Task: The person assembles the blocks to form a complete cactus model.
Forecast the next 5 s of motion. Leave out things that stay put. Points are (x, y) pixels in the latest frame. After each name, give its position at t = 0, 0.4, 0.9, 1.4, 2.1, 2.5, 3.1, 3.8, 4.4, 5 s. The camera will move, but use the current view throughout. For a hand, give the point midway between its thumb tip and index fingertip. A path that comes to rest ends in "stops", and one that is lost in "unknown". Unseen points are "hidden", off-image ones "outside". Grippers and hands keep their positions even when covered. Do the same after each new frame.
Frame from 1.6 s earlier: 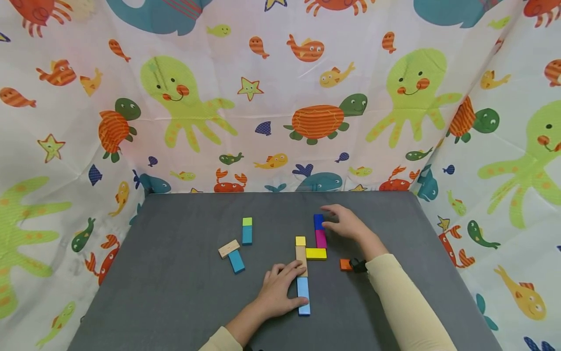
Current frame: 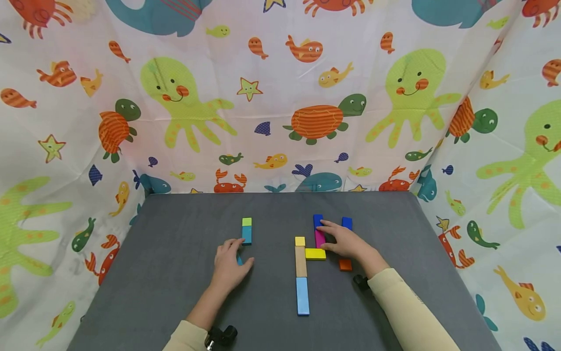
teal rectangular block: (239, 260) (236, 259) (237, 261) (240, 258) (265, 246) (270, 238) (289, 225) (301, 227) stops
left hand: (252, 248) (243, 254) (241, 259) (245, 256) (270, 243) (275, 236) (292, 223) (304, 225) (304, 229) (307, 245)

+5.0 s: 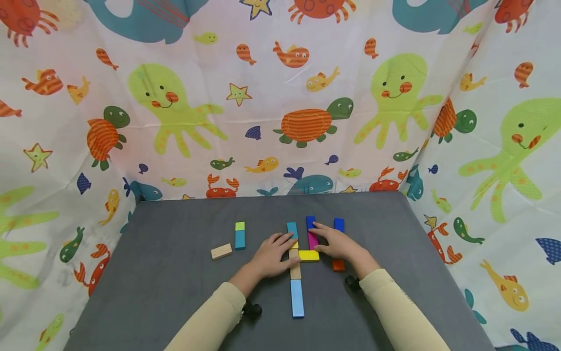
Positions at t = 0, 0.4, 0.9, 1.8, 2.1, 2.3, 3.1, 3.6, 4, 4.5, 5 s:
dark blue rectangular block: (339, 224) (339, 224) (339, 224) (339, 226) (339, 226) (338, 225) (321, 212) (310, 211) (299, 208) (291, 213) (290, 215)
left hand: (300, 247) (299, 247) (301, 263) stops
right hand: (313, 237) (313, 238) (313, 236) (337, 224) (337, 225) (337, 223) (321, 210) (310, 209) (299, 207) (291, 210) (289, 207)

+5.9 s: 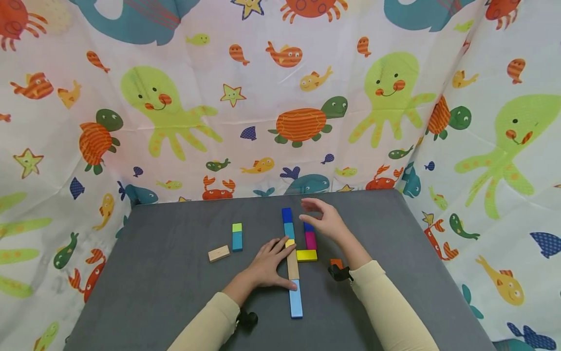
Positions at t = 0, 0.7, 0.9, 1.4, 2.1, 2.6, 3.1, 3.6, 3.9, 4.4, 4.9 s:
small orange cube: (336, 263) (336, 263) (336, 263) (335, 263) (330, 243) (324, 229) (315, 217) (304, 211) (298, 209) (291, 203) (286, 203)
right hand: (303, 208) (323, 241) (329, 250) (333, 261) (329, 243) (322, 229) (314, 218) (303, 212) (298, 210) (291, 203) (286, 202)

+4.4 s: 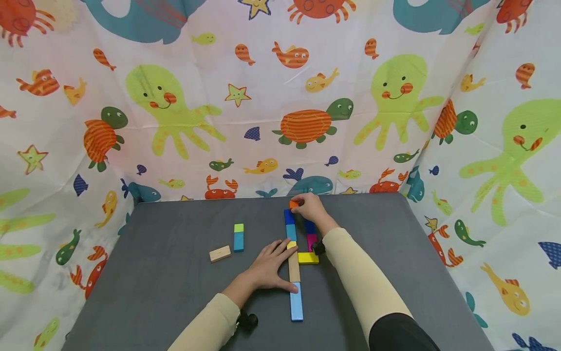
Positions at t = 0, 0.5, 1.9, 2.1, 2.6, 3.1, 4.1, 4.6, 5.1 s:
right hand: (293, 204) (289, 203) (296, 204) (300, 211) (310, 238) stops

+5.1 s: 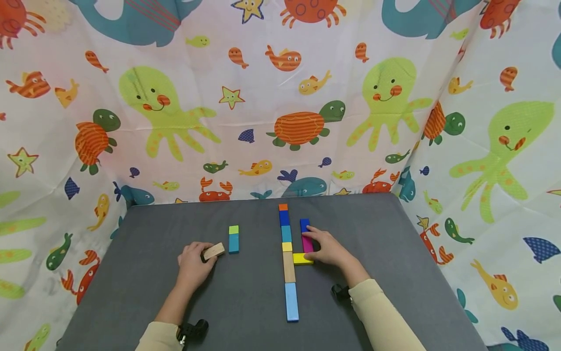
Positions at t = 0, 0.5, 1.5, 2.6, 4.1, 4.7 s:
short natural wood block: (214, 251) (236, 243) (270, 242) stops
teal rectangular block: (233, 243) (233, 243) (233, 243) (233, 243) (238, 243) (249, 232)
left hand: (218, 250) (240, 243) (273, 243) (270, 237) (241, 241) (252, 230)

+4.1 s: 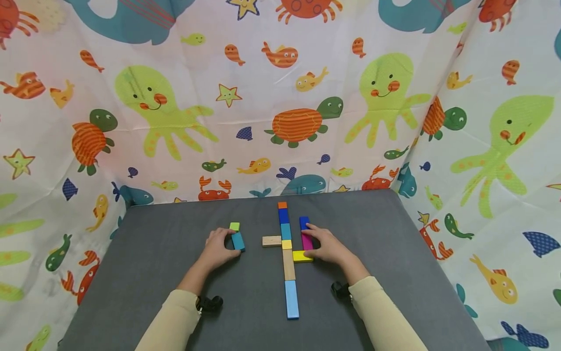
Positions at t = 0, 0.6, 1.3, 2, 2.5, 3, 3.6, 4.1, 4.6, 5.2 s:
teal rectangular block: (238, 242) (248, 230) (260, 225) (263, 227) stops
small lime green cube: (234, 226) (234, 226) (234, 226) (234, 226) (234, 226) (234, 226) (234, 226) (234, 227) (239, 220) (255, 216)
left hand: (240, 240) (251, 229) (262, 223) (266, 226) (265, 224) (262, 222) (232, 221) (237, 225) (242, 221) (258, 215)

